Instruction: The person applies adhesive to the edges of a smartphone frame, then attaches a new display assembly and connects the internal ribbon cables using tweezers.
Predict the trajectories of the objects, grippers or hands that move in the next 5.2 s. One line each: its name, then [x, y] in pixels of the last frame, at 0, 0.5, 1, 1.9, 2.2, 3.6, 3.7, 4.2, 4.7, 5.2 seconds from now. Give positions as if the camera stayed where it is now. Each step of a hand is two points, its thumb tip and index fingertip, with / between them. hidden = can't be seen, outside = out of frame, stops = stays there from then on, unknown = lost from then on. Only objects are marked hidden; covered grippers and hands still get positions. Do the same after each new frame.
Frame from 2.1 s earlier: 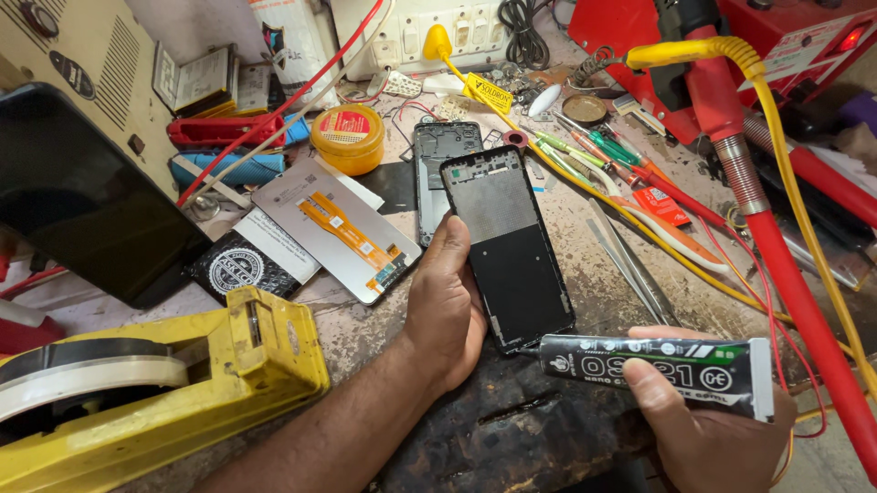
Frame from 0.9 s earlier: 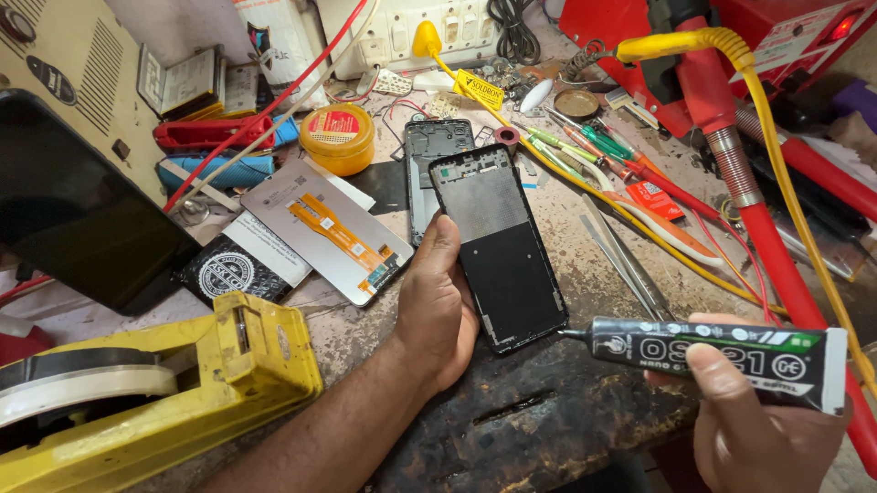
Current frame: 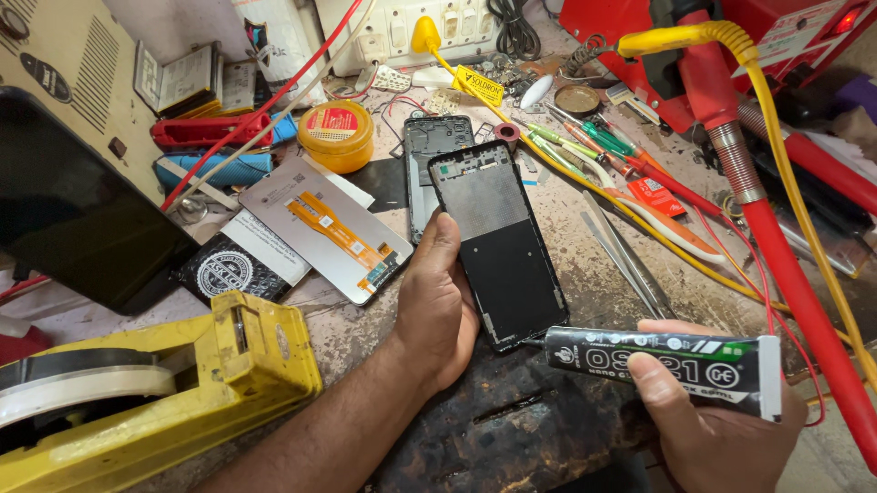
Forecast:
black smartphone frame: [499, 245] [498, 245] [497, 246] [494, 247] [495, 246] [493, 247] [493, 248] [499, 251] [505, 250] [509, 271]
black adhesive tube: [662, 364] [669, 362] [670, 360] [673, 372] [682, 369] [693, 366] [696, 362] [681, 306] [683, 301] [681, 285]
left hand: [440, 216]/[480, 202] [438, 217]/[479, 203] [439, 216]/[479, 203] [435, 214]/[476, 199] [435, 215]/[474, 198] [432, 218]/[470, 206] [431, 217]/[470, 203] [441, 217]/[478, 205] [452, 215]/[491, 209] [464, 218]/[504, 241]
right hand: [643, 360]/[662, 334] [650, 357]/[672, 336] [652, 358]/[677, 340] [650, 371]/[680, 338] [659, 367]/[685, 343] [674, 361]/[696, 343] [676, 358]/[698, 340] [665, 304]/[685, 277] [665, 298]/[684, 275] [674, 284]/[683, 264]

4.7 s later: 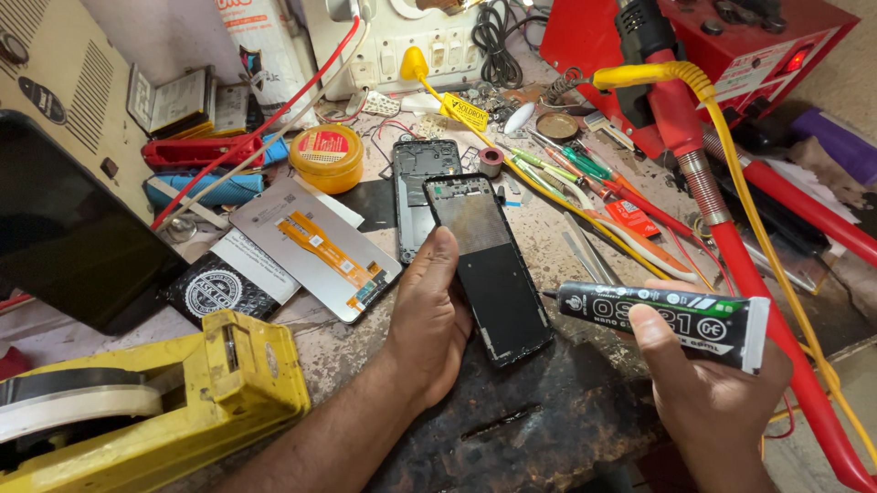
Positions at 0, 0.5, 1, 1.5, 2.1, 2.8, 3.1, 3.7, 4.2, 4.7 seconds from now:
black smartphone frame: [491, 268] [495, 289] [491, 297] [491, 297] [489, 298] [489, 299] [491, 299] [518, 311] [524, 332] [522, 317]
black adhesive tube: [660, 318] [659, 303] [640, 298] [634, 294] [633, 285] [632, 281] [670, 266] [564, 215] hidden hidden
left hand: [440, 234]/[477, 229] [451, 238]/[489, 260] [462, 234]/[489, 272] [461, 236]/[490, 272] [457, 237]/[489, 270] [456, 239]/[489, 270] [458, 236]/[483, 254] [499, 252]/[479, 240] [508, 263]/[491, 230] [500, 267]/[485, 246]
right hand: [643, 315]/[661, 293] [652, 301]/[660, 282] [635, 297]/[632, 279] [630, 292]/[626, 278] [628, 281]/[629, 270] [628, 277]/[631, 269] [708, 247]/[683, 244] [584, 249]/[568, 221] [430, 229]/[418, 199] [349, 240]/[357, 216]

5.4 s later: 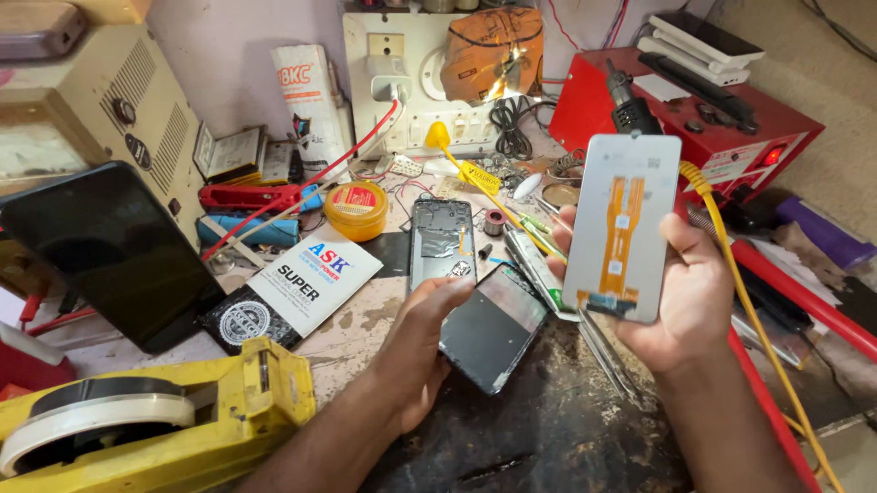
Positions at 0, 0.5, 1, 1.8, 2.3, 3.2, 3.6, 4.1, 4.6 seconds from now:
black smartphone frame: [495, 329] [456, 274] [441, 256] [416, 179] [431, 152] [445, 171] [444, 180] [462, 198] [488, 204]
display assembly with orange ribbon cable: [621, 227] [616, 243] [645, 215] [583, 183] [551, 204] [531, 218] [529, 221] [549, 222] [541, 208]
left hand: [463, 283]/[472, 285] [486, 294]/[461, 250] [389, 241]/[418, 233] [346, 155]/[417, 137] [370, 101]/[430, 99] [382, 120]/[446, 133] [388, 130]/[441, 135] [427, 132]/[436, 146] [449, 141]/[489, 160]
right hand: [674, 212]/[594, 193] [656, 244]/[589, 216] [637, 251]/[627, 172] [572, 220]/[605, 147] [546, 242]/[586, 158] [534, 263]/[584, 150] [528, 253]/[578, 151] [542, 231]/[578, 157] [543, 225]/[572, 163]

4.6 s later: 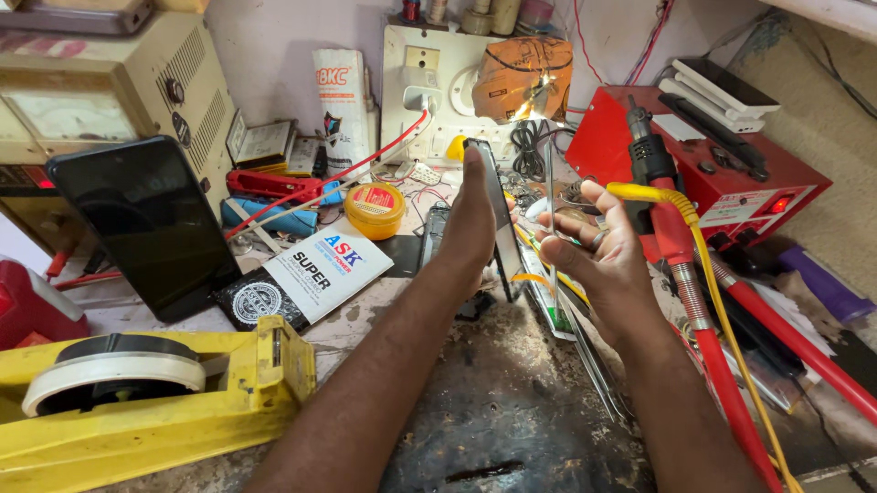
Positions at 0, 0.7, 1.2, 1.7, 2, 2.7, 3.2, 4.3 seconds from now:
black smartphone frame: [499, 219] [518, 220] [509, 217] [498, 213] [505, 235] stops
display assembly with orange ribbon cable: [552, 226] [551, 229] [547, 227] [533, 231] [537, 244] [531, 241] [537, 233] [532, 223]
left hand: [469, 154]/[503, 177] [500, 152]/[513, 168] [567, 187]/[555, 198] [557, 190]/[548, 193] [551, 168]/[519, 192] [546, 168]/[515, 196] [540, 168]/[523, 193] [549, 171]/[537, 192]
right hand: [550, 244]/[584, 188] [546, 246]/[569, 209] [561, 235]/[555, 225] [541, 247]/[541, 236] [535, 246]/[539, 237] [526, 254]/[527, 238] [549, 235]/[542, 228] [557, 313]/[547, 295]

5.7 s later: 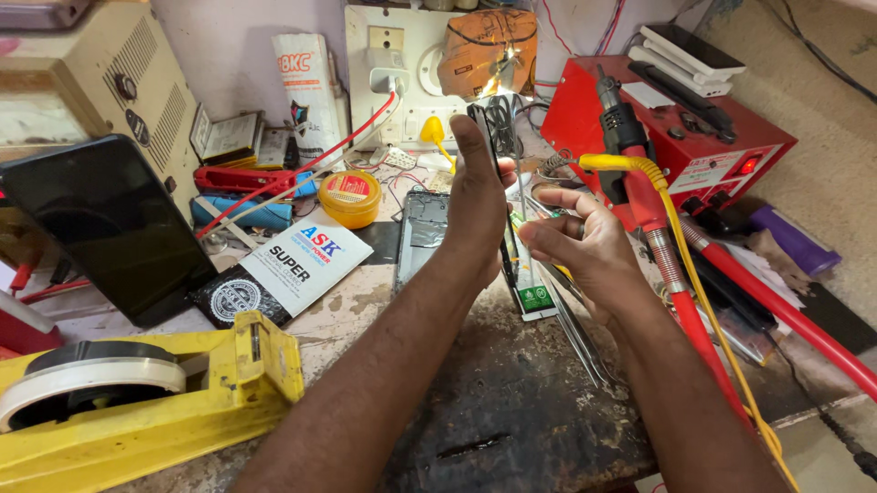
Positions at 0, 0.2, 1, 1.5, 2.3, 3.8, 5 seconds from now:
black smartphone frame: [499, 203] [501, 203] [503, 204] [499, 203] [481, 198] [473, 196] [501, 202]
display assembly with orange ribbon cable: [522, 203] [520, 203] [516, 201] [510, 200] [488, 197] [475, 196] [501, 202]
left hand: [456, 130]/[493, 145] [463, 124]/[511, 164] [467, 130]/[520, 162] [464, 134]/[514, 160] [430, 128]/[498, 156] [467, 148]/[476, 155] [472, 162]/[477, 165]
right hand: [530, 229]/[540, 195] [527, 238]/[551, 188] [518, 239]/[557, 184] [512, 241]/[549, 188] [521, 229]/[556, 185] [513, 238]/[516, 224] [547, 227]/[539, 237]

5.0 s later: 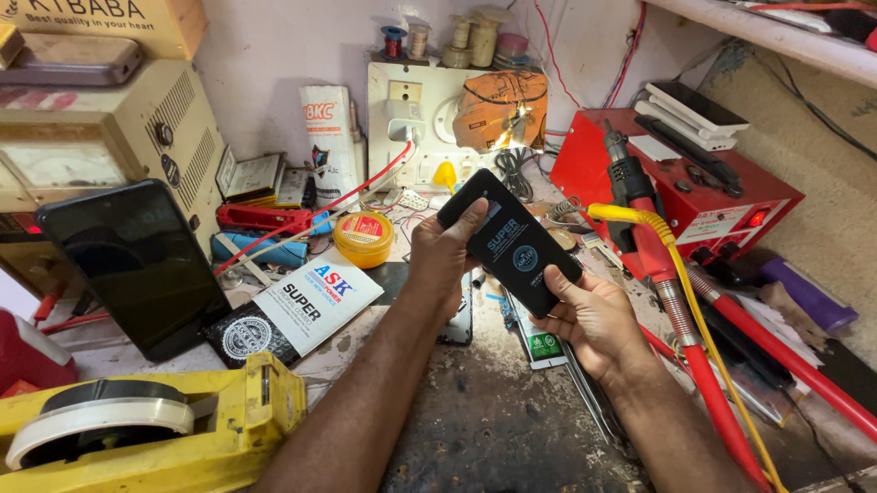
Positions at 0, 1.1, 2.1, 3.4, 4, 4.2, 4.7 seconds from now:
black smartphone frame: [510, 244] [481, 349] [486, 373] [515, 387] [499, 377] [500, 379] [445, 313]
display assembly with orange ribbon cable: [510, 244] [481, 349] [486, 373] [515, 387] [499, 377] [500, 379] [445, 313]
left hand: [482, 205]/[487, 208] [464, 285]/[487, 296] [452, 301]/[486, 315] [507, 324]/[527, 341] [490, 310]/[512, 325] [491, 313]/[511, 326] [398, 265]/[423, 269]
right hand: [556, 270]/[547, 279] [502, 297]/[494, 300] [501, 301]/[490, 304] [517, 300]/[517, 303] [529, 288]/[511, 292] [531, 289]/[514, 290] [493, 322]/[477, 329]

